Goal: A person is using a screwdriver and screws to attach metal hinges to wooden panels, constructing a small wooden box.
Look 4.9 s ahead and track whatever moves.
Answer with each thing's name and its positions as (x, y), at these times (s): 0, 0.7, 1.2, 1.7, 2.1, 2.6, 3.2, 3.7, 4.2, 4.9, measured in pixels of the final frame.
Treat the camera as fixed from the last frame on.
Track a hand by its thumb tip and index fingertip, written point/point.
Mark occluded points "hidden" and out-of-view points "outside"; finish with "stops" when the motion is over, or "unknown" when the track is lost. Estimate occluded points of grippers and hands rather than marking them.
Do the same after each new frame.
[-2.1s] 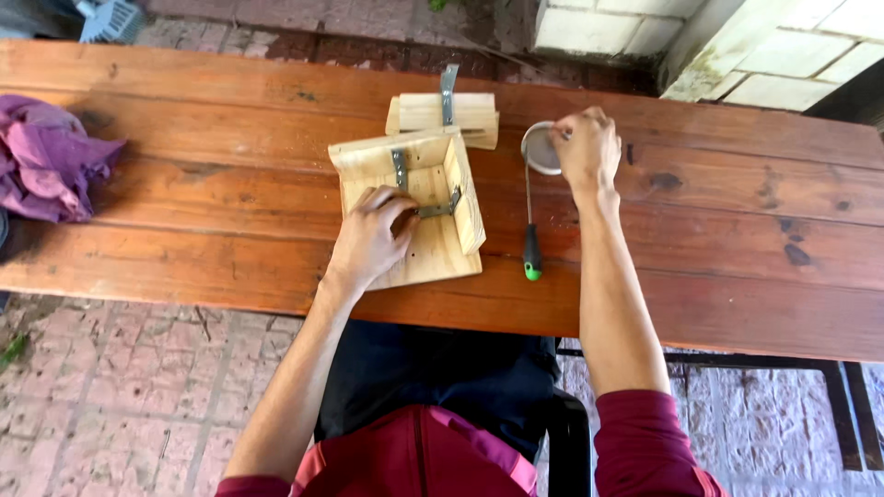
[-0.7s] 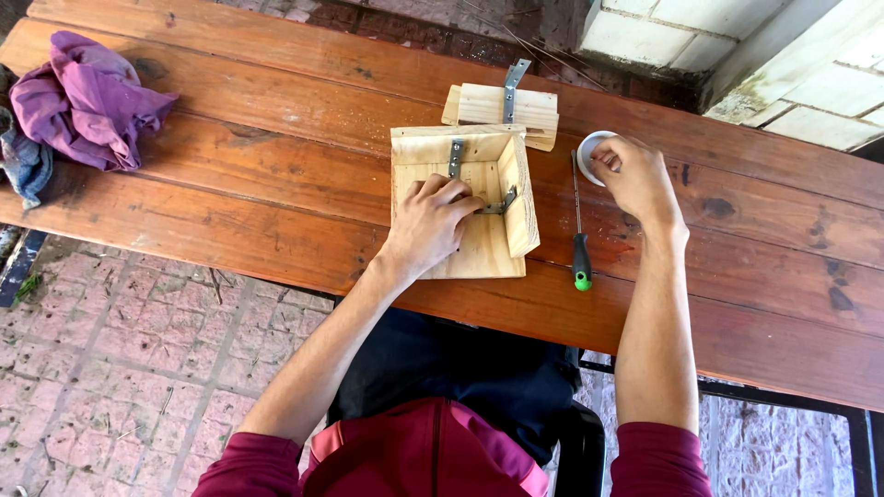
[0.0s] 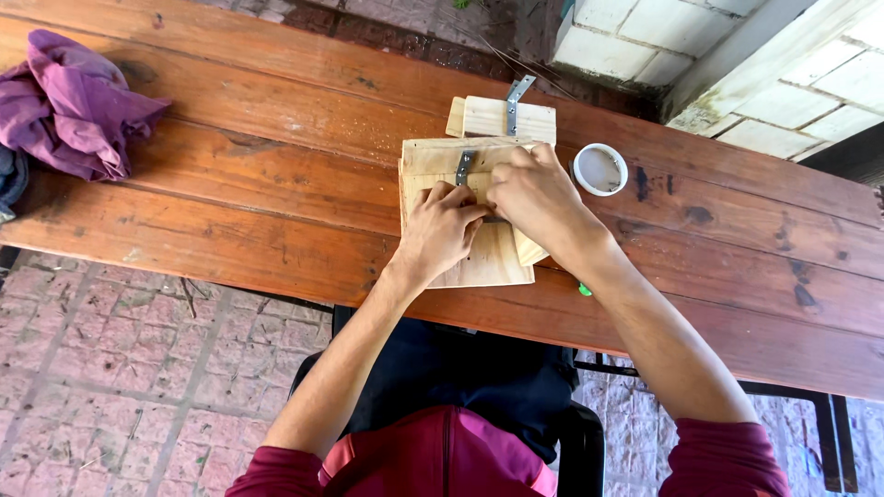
screwdriver with green and black handle: (584, 287) (584, 287) (584, 287) (584, 287) (716, 205) (628, 176) (606, 175) (581, 193) (580, 193) (565, 197)
partly built wooden box: (470, 214) (468, 215) (468, 214) (468, 214) (473, 219) (488, 222) stops
left hand: (478, 220)/(485, 214) (479, 220)/(480, 219) (477, 220)/(475, 217) (476, 219)/(477, 218) (489, 215)/(490, 193) (537, 212)/(549, 198) (518, 204)/(534, 194) (522, 212)/(530, 210) (519, 216)/(529, 210) (516, 218)/(522, 212)
right hand: (498, 203)/(504, 201) (492, 208)/(495, 203) (493, 200)/(494, 200) (578, 241)/(614, 201) (720, 209)/(754, 192) (581, 165)/(604, 103) (591, 149)/(585, 98) (537, 164)/(598, 172) (553, 167)/(601, 161) (523, 162)/(596, 176)

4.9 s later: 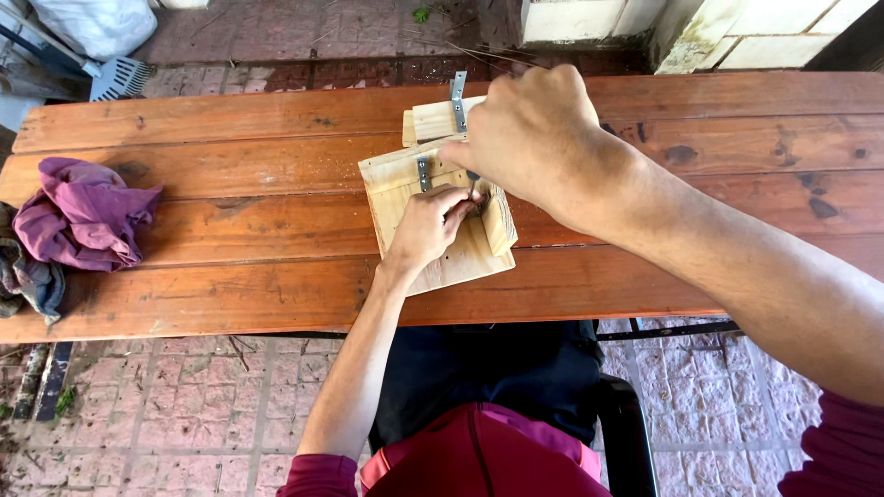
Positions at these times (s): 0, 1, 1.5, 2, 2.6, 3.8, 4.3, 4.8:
left hand: (474, 206)/(478, 199) (435, 202)/(443, 201) (462, 224)/(449, 222) (475, 201)/(467, 200) (470, 207)/(467, 193) (474, 205)/(468, 193) (476, 206)/(466, 207) (478, 208)/(465, 205)
right hand: (440, 154)/(515, 146) (462, 178)/(485, 137) (460, 183)/(470, 137) (485, 164)/(490, 131) (467, 176)/(473, 160) (478, 166)/(479, 158) (465, 151)/(480, 149) (476, 183)/(490, 134)

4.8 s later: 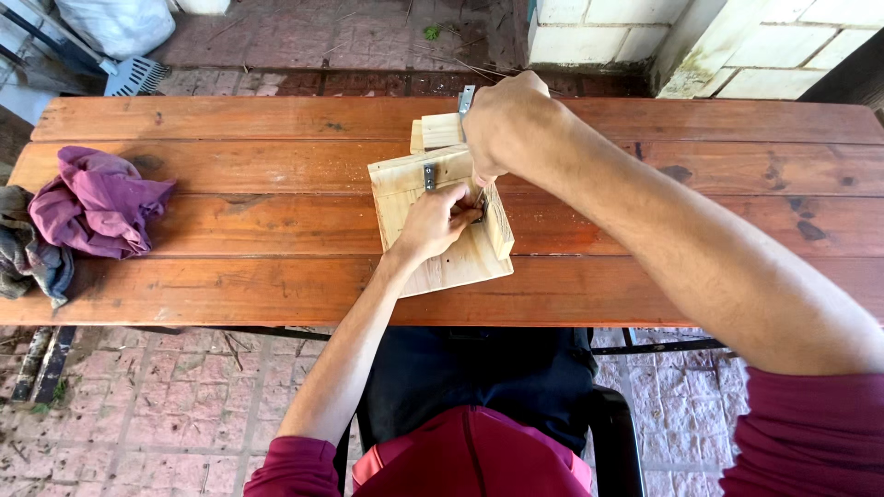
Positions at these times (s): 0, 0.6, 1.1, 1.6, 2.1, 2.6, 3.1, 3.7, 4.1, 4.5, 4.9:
screwdriver with green and black handle: (482, 191) hidden hidden hidden (576, 165) (542, 206) (555, 229) stops
left hand: (479, 214)/(467, 210) (478, 213)/(473, 201) (473, 216)/(477, 188) (473, 216)/(472, 207) (394, 177)/(396, 177) (396, 183)/(383, 157) (402, 192)/(383, 168) (384, 194)/(379, 169) (382, 196)/(383, 177) stops
right hand: (478, 187)/(494, 142) (485, 159)/(491, 146) (463, 174)/(469, 155) (479, 187)/(484, 172) (574, 177)/(585, 174) (535, 215)/(553, 204) (491, 145)/(471, 136) (487, 149)/(470, 141) (487, 154)/(472, 160) stops

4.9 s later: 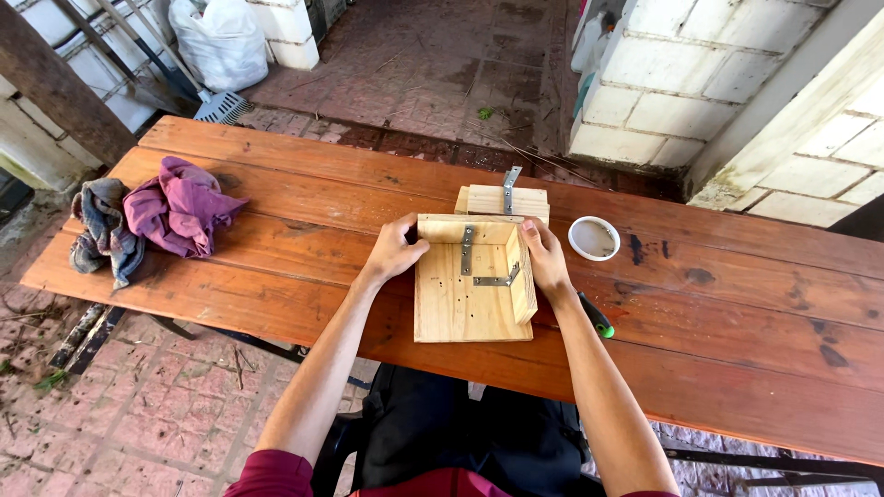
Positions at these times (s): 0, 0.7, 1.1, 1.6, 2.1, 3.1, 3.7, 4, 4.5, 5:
small wooden panel with metal bracket: (507, 202) (507, 202) (507, 202) (507, 202) (507, 202) (507, 202) (508, 202) (524, 185) (472, 217) (463, 233)
left hand: (429, 245)/(431, 228) (431, 237)/(431, 223) (444, 231)/(433, 222) (448, 235)/(435, 221) (446, 242)/(439, 225) (451, 242)/(443, 221) (447, 245)/(443, 221) (426, 226)/(439, 201) (404, 222)/(406, 203) (433, 226)/(415, 197)
right hand: (524, 224)/(511, 225) (527, 224)/(514, 225) (547, 219)/(543, 208) (613, 227)/(610, 220) (615, 234)/(611, 228) (605, 225)/(605, 220) (523, 229)/(532, 185) (531, 210)/(557, 171) (489, 250)/(505, 198) (487, 266)/(490, 212)

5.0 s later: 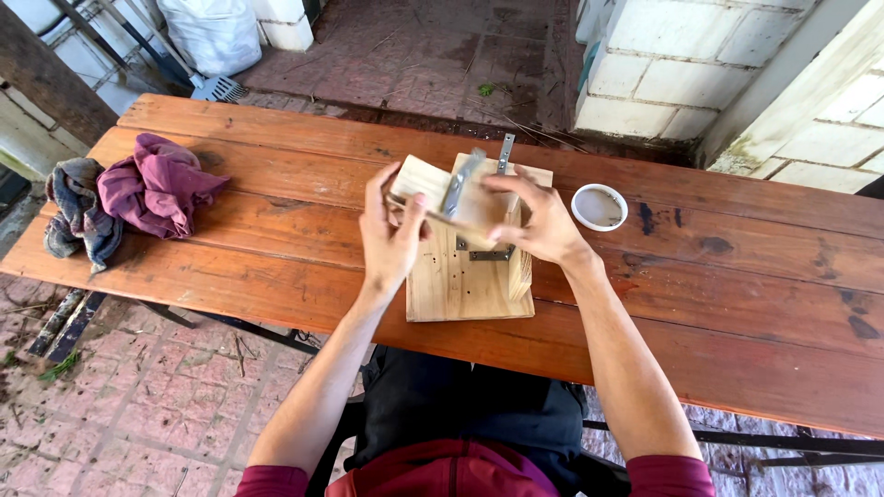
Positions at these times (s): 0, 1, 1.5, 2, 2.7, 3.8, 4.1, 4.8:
small wooden panel with metal bracket: (449, 200) (421, 250) (415, 251) (411, 250) (416, 252) stops
left hand: (418, 195)/(397, 164) (442, 214)/(406, 181) (425, 220)/(417, 171) (424, 219)/(410, 164) (427, 221)/(399, 167) (424, 218)/(406, 162) (425, 218)/(411, 164) (424, 218)/(418, 168)
right hand: (480, 238)/(482, 179) (513, 181)/(507, 179) (513, 185)/(509, 176) (443, 267)/(430, 259) (433, 288)/(440, 268) (587, 209)/(588, 204) stops

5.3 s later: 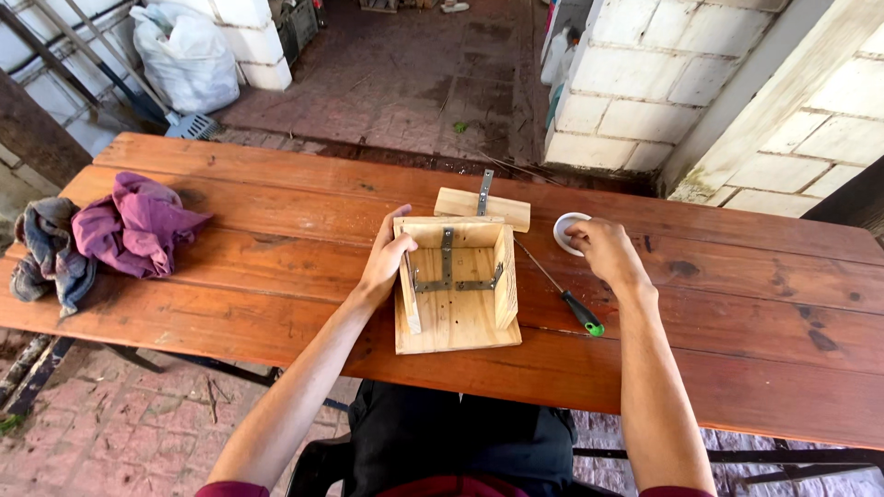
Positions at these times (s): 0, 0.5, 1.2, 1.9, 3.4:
partly built wooden box: (457, 284) (457, 283) (458, 283) (481, 282) (480, 281)
small wooden panel with metal bracket: (410, 284) (409, 284) (410, 279) (432, 271) (426, 276)
left hand: (414, 247)/(410, 206) (403, 226)/(384, 204) (418, 320)/(395, 250) (435, 314)/(416, 251) (439, 315)/(413, 274)
right hand: (570, 241)/(566, 233) (561, 225)/(557, 220) (502, 326)/(521, 274) (521, 327)/(546, 288) (520, 319)/(541, 286)

